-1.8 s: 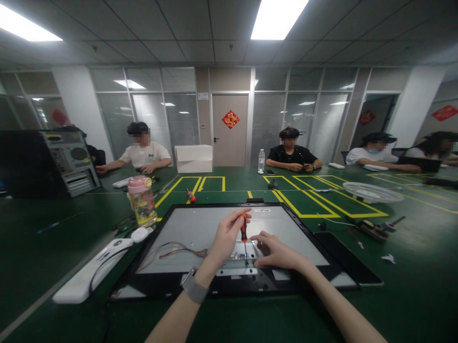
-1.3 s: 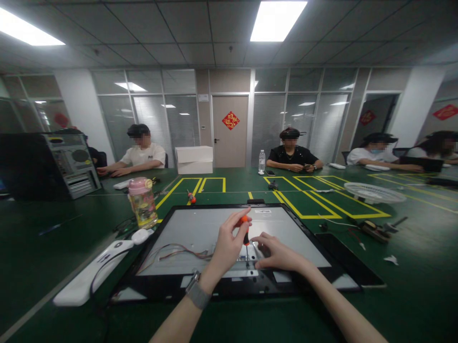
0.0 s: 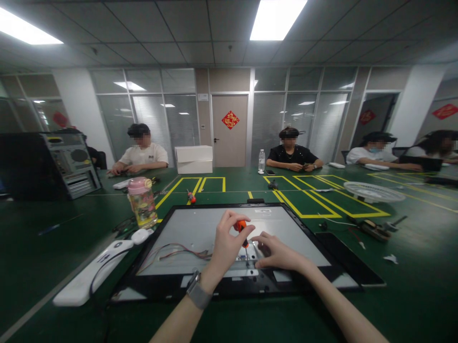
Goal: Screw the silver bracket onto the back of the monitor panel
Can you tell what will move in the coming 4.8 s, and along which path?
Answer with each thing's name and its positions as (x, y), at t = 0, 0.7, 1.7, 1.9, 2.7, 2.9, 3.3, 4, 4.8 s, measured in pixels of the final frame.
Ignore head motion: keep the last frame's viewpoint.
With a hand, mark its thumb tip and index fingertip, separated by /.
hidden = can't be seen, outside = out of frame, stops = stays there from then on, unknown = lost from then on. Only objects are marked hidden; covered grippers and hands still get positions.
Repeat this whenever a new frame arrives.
left hand: (251, 225)/(250, 222) (242, 215)/(247, 217) (244, 217)/(248, 215) (238, 214)/(245, 211) (246, 219)/(248, 216) (239, 216)/(246, 212) (238, 215)/(247, 214) (243, 218)/(248, 218) (248, 222)/(250, 217)

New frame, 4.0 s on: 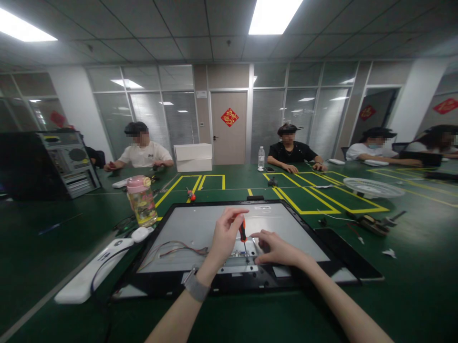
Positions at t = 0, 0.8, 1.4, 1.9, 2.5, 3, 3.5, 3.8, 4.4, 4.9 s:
orange and black screwdriver: (243, 234) (245, 237) (244, 236) (244, 237) (243, 237) (243, 236) (243, 235) (244, 237) (248, 236) (215, 230)
left hand: (242, 215)/(248, 215) (247, 219)/(249, 214) (241, 215)/(249, 213) (245, 218)/(250, 215) (244, 217)/(248, 215) (240, 215)/(246, 210) (237, 213)/(246, 211) (244, 218)/(248, 214) (250, 224)/(254, 213) (218, 214)/(209, 206)

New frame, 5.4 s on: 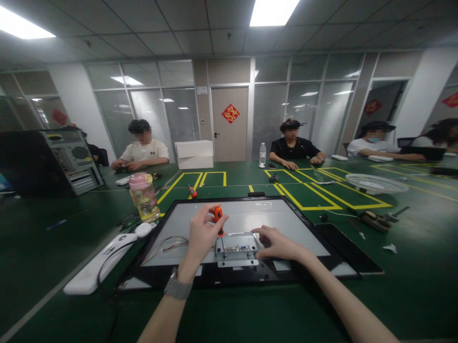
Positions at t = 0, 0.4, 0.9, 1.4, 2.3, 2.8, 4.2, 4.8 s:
left hand: (226, 216)/(220, 207) (226, 218)/(221, 209) (228, 218)/(223, 210) (226, 219)/(225, 211) (216, 210)/(224, 210) (216, 209)/(221, 204) (218, 209)/(221, 210) (220, 209)/(222, 214)

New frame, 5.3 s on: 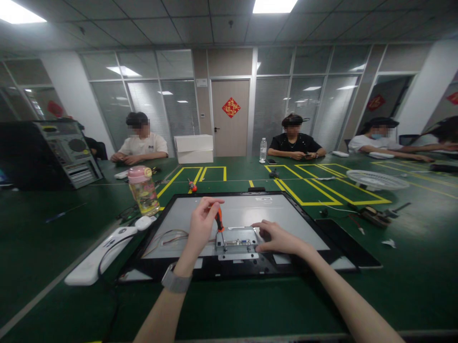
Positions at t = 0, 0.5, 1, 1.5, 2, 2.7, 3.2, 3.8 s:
left hand: (220, 203)/(223, 205) (220, 204)/(226, 201) (221, 205)/(225, 203) (219, 204)/(222, 203) (220, 205)/(222, 202) (212, 203)/(221, 198) (219, 203)/(221, 194) (220, 205)/(221, 205)

